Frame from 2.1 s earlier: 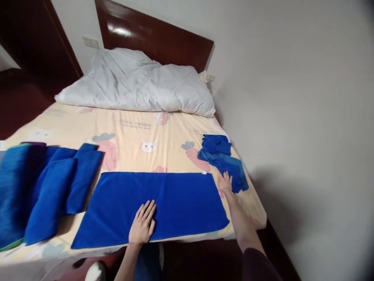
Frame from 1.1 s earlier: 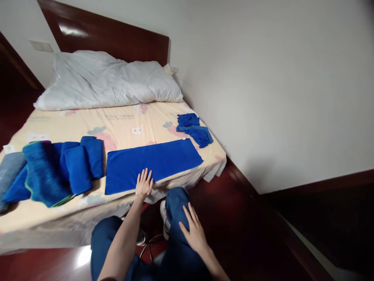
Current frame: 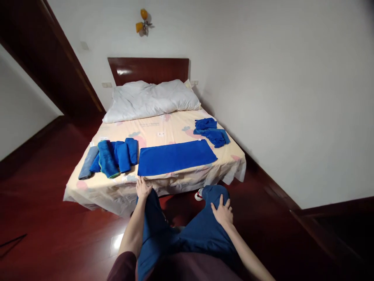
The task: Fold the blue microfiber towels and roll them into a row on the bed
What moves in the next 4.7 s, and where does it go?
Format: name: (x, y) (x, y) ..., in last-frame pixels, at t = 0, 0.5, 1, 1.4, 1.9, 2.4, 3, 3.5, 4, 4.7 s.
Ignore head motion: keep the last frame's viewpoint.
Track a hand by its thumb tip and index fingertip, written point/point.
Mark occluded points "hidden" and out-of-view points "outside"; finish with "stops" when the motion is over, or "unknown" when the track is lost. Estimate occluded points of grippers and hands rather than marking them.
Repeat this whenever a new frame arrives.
left hand: (150, 184)/(142, 176) (163, 192)/(158, 182) (163, 180)/(153, 179) (161, 176)/(154, 177) (159, 176)/(152, 178) (156, 177)/(151, 179) (158, 177)/(152, 178) (163, 176)/(158, 176) (177, 150)/(179, 151) (177, 144)/(176, 144)
right hand: (213, 202)/(222, 195) (211, 191)/(221, 183) (209, 182)/(217, 177) (209, 172)/(211, 164) (218, 169)/(218, 160) (204, 170)/(203, 171) (186, 170)/(185, 169) (181, 170)/(183, 166) unknown

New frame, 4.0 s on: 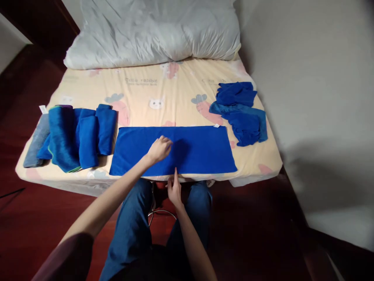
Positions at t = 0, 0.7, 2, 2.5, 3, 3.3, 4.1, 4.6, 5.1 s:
blue microfiber towel with white tag: (174, 151) (174, 150) (188, 168) (157, 272) (150, 173) (139, 114) (156, 152) (155, 152) (159, 153)
left hand: (170, 147)/(173, 146) (175, 127)/(175, 126) unknown

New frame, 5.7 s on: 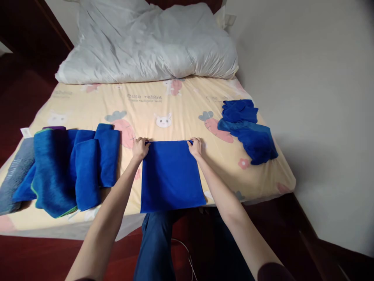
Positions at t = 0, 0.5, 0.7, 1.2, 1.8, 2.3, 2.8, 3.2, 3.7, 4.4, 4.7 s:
left hand: (149, 142)/(149, 142) (147, 138)/(147, 134) (159, 146)/(159, 137) (166, 185)/(168, 171) (143, 238)/(144, 221) (144, 223)/(148, 208) (142, 210)/(147, 197) (142, 212)/(148, 200) (145, 217)/(154, 205) (143, 207)/(145, 201) (142, 207)/(143, 202)
right hand: (189, 141)/(189, 140) (189, 138)/(189, 134) (176, 145)/(177, 136) (174, 186)/(172, 173) (226, 225)/(222, 213) (209, 219)/(205, 208) (200, 205)/(192, 197) (205, 201)/(198, 196) (206, 207)/(199, 201) (203, 197)/(200, 192) (207, 198)/(203, 195)

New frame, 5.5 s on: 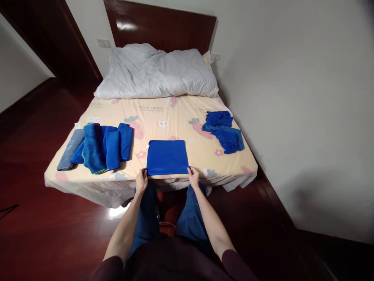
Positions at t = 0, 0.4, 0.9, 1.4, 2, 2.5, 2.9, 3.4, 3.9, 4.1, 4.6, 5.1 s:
left hand: (146, 170)/(146, 169) (147, 169)/(147, 168) (149, 174)/(151, 169) (151, 177)/(154, 167) (149, 175)/(154, 166) (148, 177)/(153, 170) (147, 175)/(150, 169) (147, 171)/(146, 168) (147, 170)/(147, 168) (147, 172)/(147, 168) (153, 179)/(156, 168) (151, 176)/(155, 166)
right hand: (188, 168)/(187, 168) (188, 167)/(188, 167) (192, 172)/(193, 167) (185, 175)/(183, 167) (189, 172)/(185, 164) (193, 174)/(190, 168) (191, 171)/(189, 168) (191, 169)/(190, 168) (191, 169)/(190, 168) (195, 169)/(193, 167) (185, 177)/(184, 169) (188, 173)/(185, 165)

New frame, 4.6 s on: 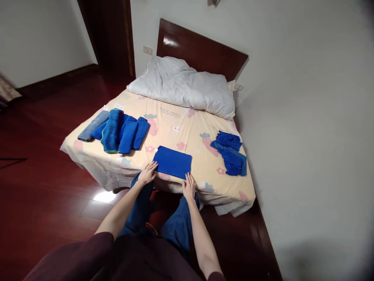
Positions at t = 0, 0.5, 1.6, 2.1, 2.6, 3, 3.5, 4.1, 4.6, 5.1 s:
left hand: (155, 173)/(160, 164) (153, 169)/(159, 162) (152, 163)/(152, 159) (151, 163)/(152, 159) (155, 169)/(159, 160) (152, 167)/(159, 159) (151, 166)/(156, 160) (152, 162)/(153, 155) (152, 161)/(153, 156) (153, 161)/(156, 158)
right hand: (184, 181)/(185, 173) (187, 178)/(187, 170) (190, 175)/(191, 173) (192, 175)/(192, 174) (185, 178)/(186, 170) (187, 178)/(187, 169) (190, 177)/(191, 171) (191, 173)/(191, 172) (190, 172)/(191, 172) (190, 174)/(193, 169)

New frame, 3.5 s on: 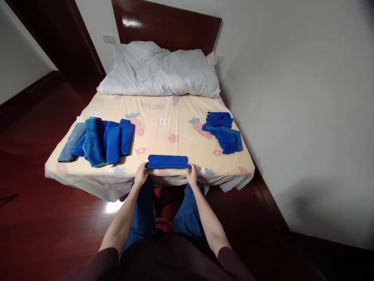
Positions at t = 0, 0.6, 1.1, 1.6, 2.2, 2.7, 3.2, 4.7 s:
blue microfiber towel with white tag: (168, 162) (167, 166) (167, 165) (168, 165) (168, 164) (166, 166) (167, 165) (131, 144)
left hand: (146, 169)/(150, 162) (146, 165)/(145, 158) (145, 164)/(146, 158) (147, 164)/(149, 160) (154, 169)/(153, 160) (156, 163)/(155, 168) (156, 156)/(157, 159) (128, 140)/(129, 136)
right hand: (188, 169)/(187, 163) (188, 165)/(188, 163) (187, 164)/(188, 163) (187, 166)/(189, 160) (182, 170)/(181, 163) (182, 168)/(180, 161) (183, 170)/(179, 162) (131, 158)/(134, 150)

